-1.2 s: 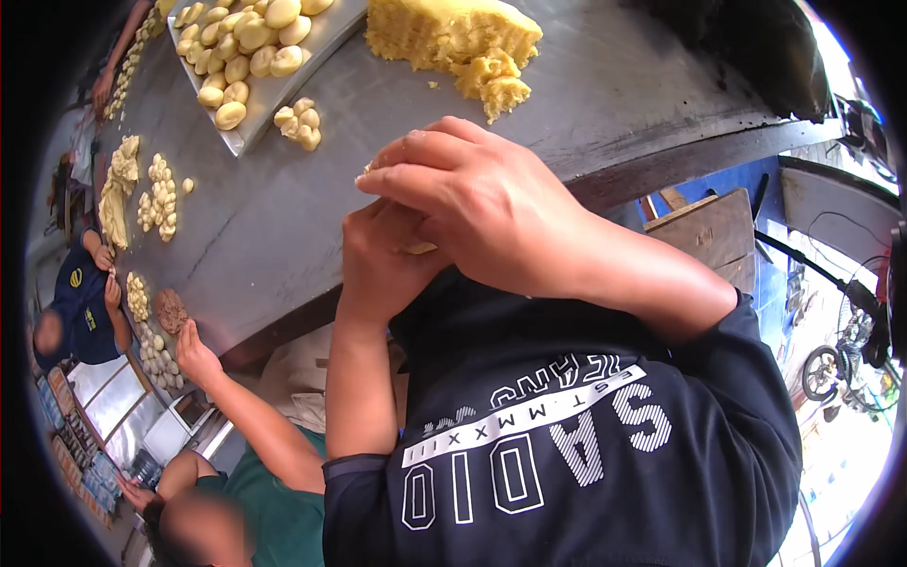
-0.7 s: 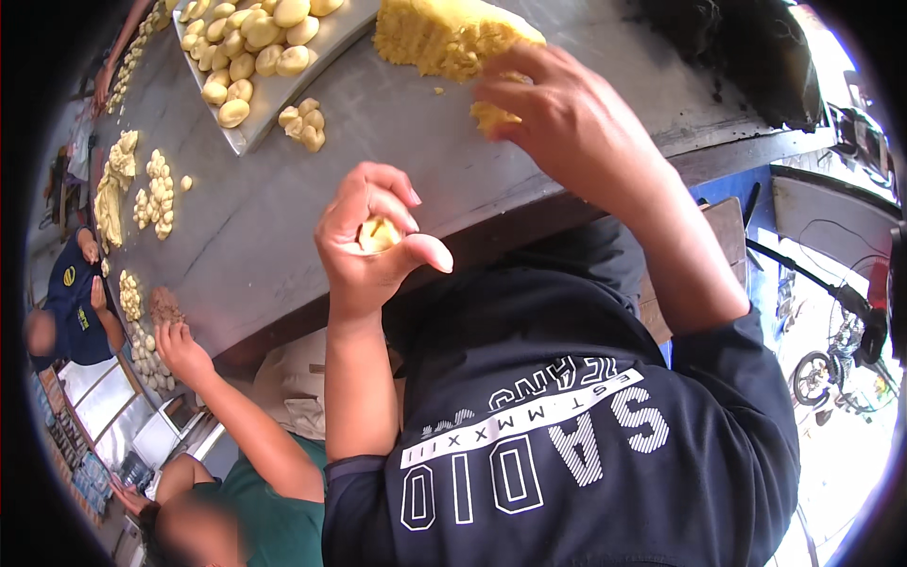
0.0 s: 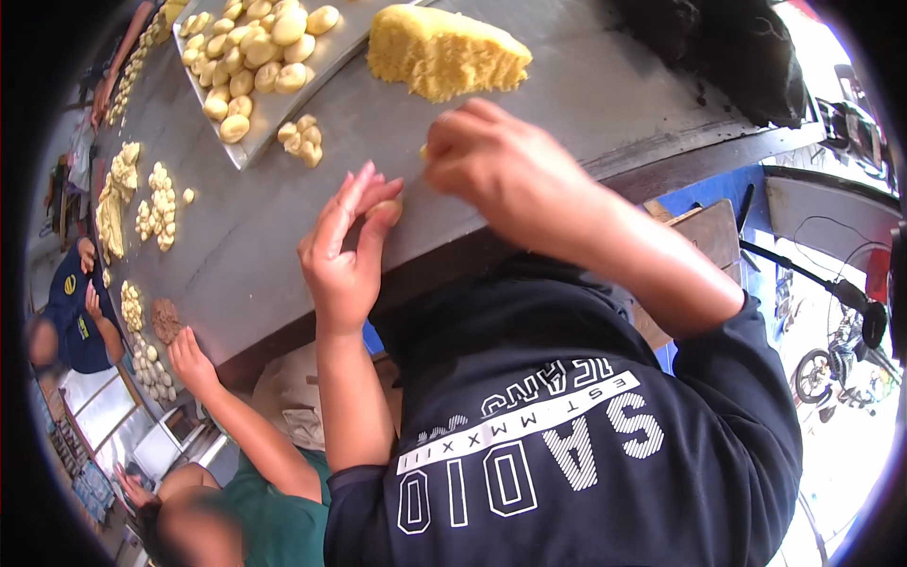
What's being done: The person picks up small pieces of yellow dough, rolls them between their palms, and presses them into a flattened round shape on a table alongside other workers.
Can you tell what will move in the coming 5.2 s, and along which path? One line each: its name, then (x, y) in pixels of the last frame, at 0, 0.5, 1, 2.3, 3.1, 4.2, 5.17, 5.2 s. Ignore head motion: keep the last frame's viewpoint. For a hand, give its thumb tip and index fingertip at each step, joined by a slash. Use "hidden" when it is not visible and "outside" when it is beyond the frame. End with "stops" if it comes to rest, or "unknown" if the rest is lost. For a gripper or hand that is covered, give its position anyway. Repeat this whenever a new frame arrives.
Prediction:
pale filled dough ball: (391, 210) (393, 228) (386, 229) hidden hidden hidden hidden hidden
pale round dough wrapper: hidden hidden hidden (297, 134) (358, 225) (365, 218) (398, 207) (398, 211)
small lump of yellow filling: (427, 150) (452, 150) (492, 147) (493, 142) (495, 146) (495, 165) (404, 224) (414, 222)
left hand: (380, 206)/(373, 167) (393, 233)/(378, 185) (390, 241)/(365, 213) (301, 136)/(282, 126) (371, 250)/(360, 217) (347, 225)/(337, 218) (438, 210)/(410, 182) (445, 213)/(411, 183)
right hand: (456, 185)/(449, 182) (479, 162)/(454, 138) (523, 198)/(485, 176) (503, 155)/(492, 137) (503, 171)/(496, 147) (521, 174)/(503, 152) (441, 247)/(419, 231) (440, 252)/(419, 235)

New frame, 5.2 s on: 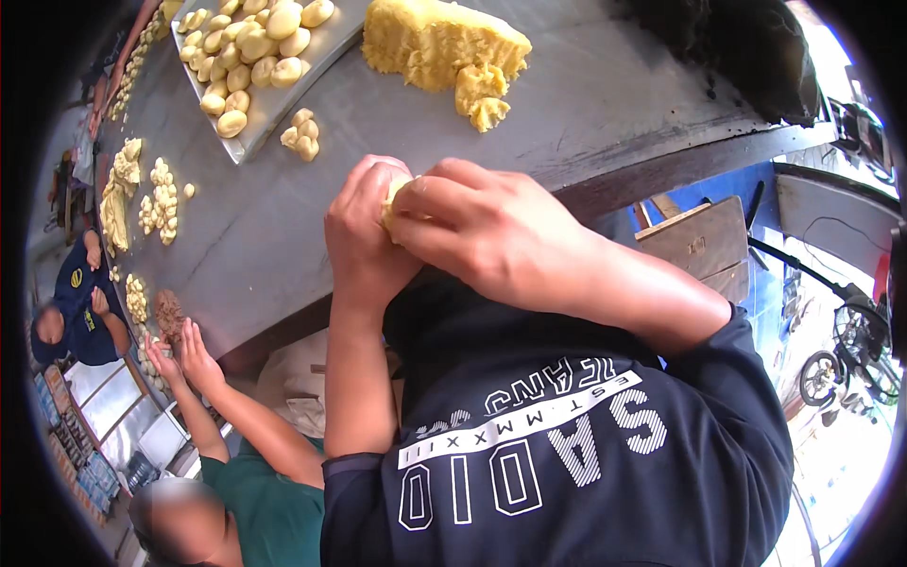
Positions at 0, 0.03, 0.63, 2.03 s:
pale round dough wrapper: (397, 198) (397, 202) (399, 209) (396, 219)
left hand: (439, 201)/(410, 172) (446, 204)/(411, 174) (415, 198)/(416, 187) (454, 219)/(419, 209)
right hand: (440, 241)/(417, 224) (439, 245)/(417, 228) (479, 171)/(469, 140) (481, 131)/(452, 106)

